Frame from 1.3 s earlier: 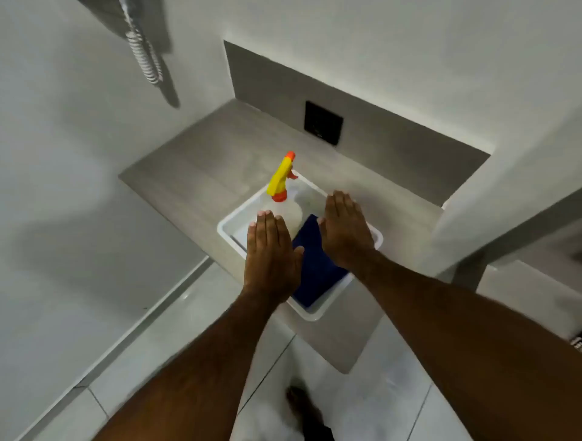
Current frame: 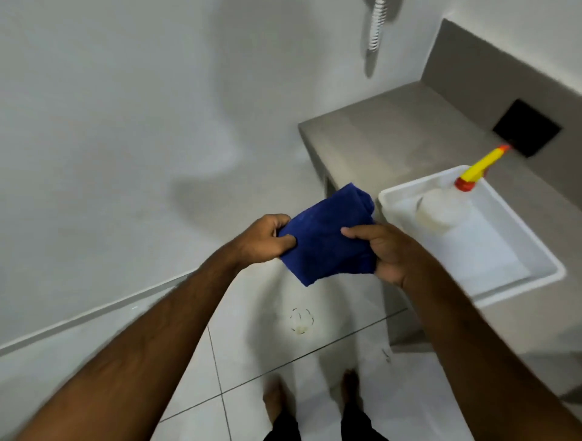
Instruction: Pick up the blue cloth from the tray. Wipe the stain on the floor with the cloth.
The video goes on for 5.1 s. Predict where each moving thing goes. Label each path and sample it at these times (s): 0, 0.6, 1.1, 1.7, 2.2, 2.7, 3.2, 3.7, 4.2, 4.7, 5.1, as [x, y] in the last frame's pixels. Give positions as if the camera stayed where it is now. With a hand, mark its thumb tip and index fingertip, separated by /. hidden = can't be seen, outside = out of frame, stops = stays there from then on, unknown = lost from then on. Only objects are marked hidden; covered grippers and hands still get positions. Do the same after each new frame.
blue cloth: [328, 236] [286, 263] [320, 290] [296, 305] [289, 284] [280, 299] [294, 316] [308, 309] [315, 310] [317, 307] [323, 317]
left hand: [292, 240]/[291, 242] [256, 265]/[255, 264] [258, 310]/[245, 299] [266, 330]/[255, 307] [266, 333]/[252, 304] [266, 333]/[252, 305] [274, 345]/[263, 314] stops
right hand: [339, 232]/[335, 223] [291, 259]/[289, 254] [317, 291]/[317, 285] [288, 319]/[291, 307] [280, 295]/[273, 277] [275, 314]/[263, 303] [289, 329]/[276, 318] [301, 319]/[289, 307] [307, 320]/[297, 305] [309, 318]/[299, 304] [322, 328]/[307, 314]

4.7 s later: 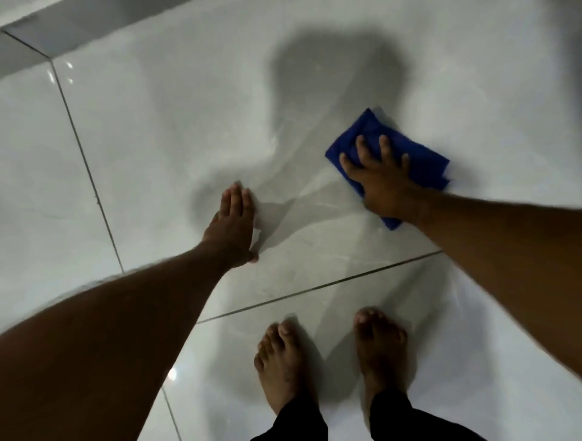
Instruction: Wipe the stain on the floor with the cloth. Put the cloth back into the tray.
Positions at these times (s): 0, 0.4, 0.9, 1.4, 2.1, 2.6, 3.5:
blue cloth: [387, 167] [403, 192] [348, 237] [361, 228] hidden hidden hidden
left hand: [259, 260]/[242, 187] [265, 261]/[243, 185] [258, 267]/[241, 186] [323, 249]/[316, 242] unknown
right hand: [362, 192]/[339, 155] [396, 222]/[363, 183] [352, 267]/[307, 254] [381, 228]/[394, 228] unknown

